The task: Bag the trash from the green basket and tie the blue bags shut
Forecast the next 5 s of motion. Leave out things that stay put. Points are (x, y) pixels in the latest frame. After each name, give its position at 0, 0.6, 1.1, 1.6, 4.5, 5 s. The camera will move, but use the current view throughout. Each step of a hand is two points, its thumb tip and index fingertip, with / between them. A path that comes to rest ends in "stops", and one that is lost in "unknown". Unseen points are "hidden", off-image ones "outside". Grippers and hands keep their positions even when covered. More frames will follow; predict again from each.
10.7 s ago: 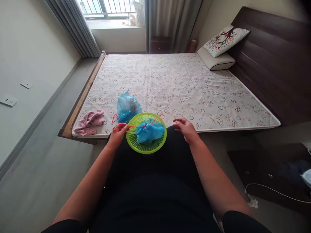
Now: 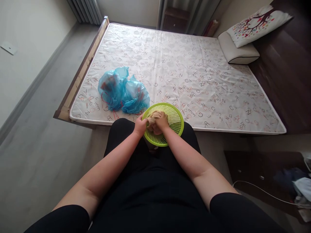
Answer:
right hand: (153, 120)/(154, 115) (152, 120)/(152, 118) (153, 119)/(152, 117) (152, 119)/(150, 119) (154, 131)/(152, 119) (153, 123)/(153, 117)

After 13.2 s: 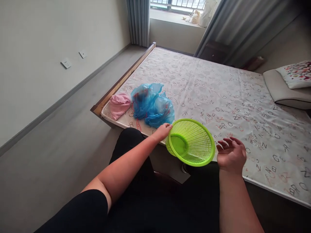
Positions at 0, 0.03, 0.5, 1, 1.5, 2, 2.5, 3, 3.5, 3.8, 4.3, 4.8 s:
green mesh basket: (190, 142) (190, 142) (199, 138) (240, 134) (238, 128) stops
blue drawstring trash bag: (160, 110) (160, 110) (160, 110) (162, 110) (167, 112) (168, 113) (172, 112) (171, 111) (171, 112) stops
left hand: (172, 124)/(172, 126) (171, 124)/(171, 125) (156, 121)/(153, 111) (160, 124)/(160, 121) (178, 115)/(174, 117) (185, 110)/(184, 110) (187, 124)/(185, 123) (187, 121)/(185, 122) (188, 124)/(185, 123) (186, 122)/(183, 123) (181, 122)/(181, 123) (187, 122)/(186, 122)
right hand: (229, 138)/(229, 137) (231, 140)/(231, 140) (215, 143)/(217, 139) (237, 147)/(243, 148) (190, 128)/(190, 127) (183, 124)/(183, 122) (193, 120)/(194, 120) (189, 121)/(191, 121) (192, 119)/(192, 123) (197, 118)/(197, 122) (200, 120)/(201, 123) (192, 119)/(195, 122)

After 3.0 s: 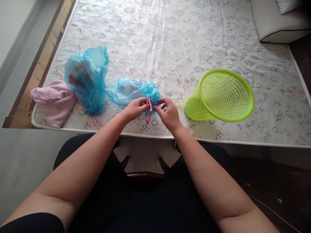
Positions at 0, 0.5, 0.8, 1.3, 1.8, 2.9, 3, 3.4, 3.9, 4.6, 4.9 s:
left hand: (152, 105)/(151, 106) (154, 109)/(152, 108) (152, 107)/(150, 107) (148, 106)/(149, 108) (154, 106)/(153, 105) (156, 108)/(153, 108) (156, 110)/(153, 108) (153, 109)/(152, 110) (153, 110)/(154, 111) (157, 110)/(155, 111) (157, 113)/(155, 114)
right hand: (154, 106)/(157, 104) (158, 101)/(161, 105) (166, 97)/(168, 102) (170, 97)/(173, 101) (160, 100)/(164, 102) (154, 105)/(159, 102) (154, 105)/(159, 101) (157, 106)/(163, 98) (156, 108)/(155, 109) (158, 105)/(159, 107) (159, 105)/(160, 107)

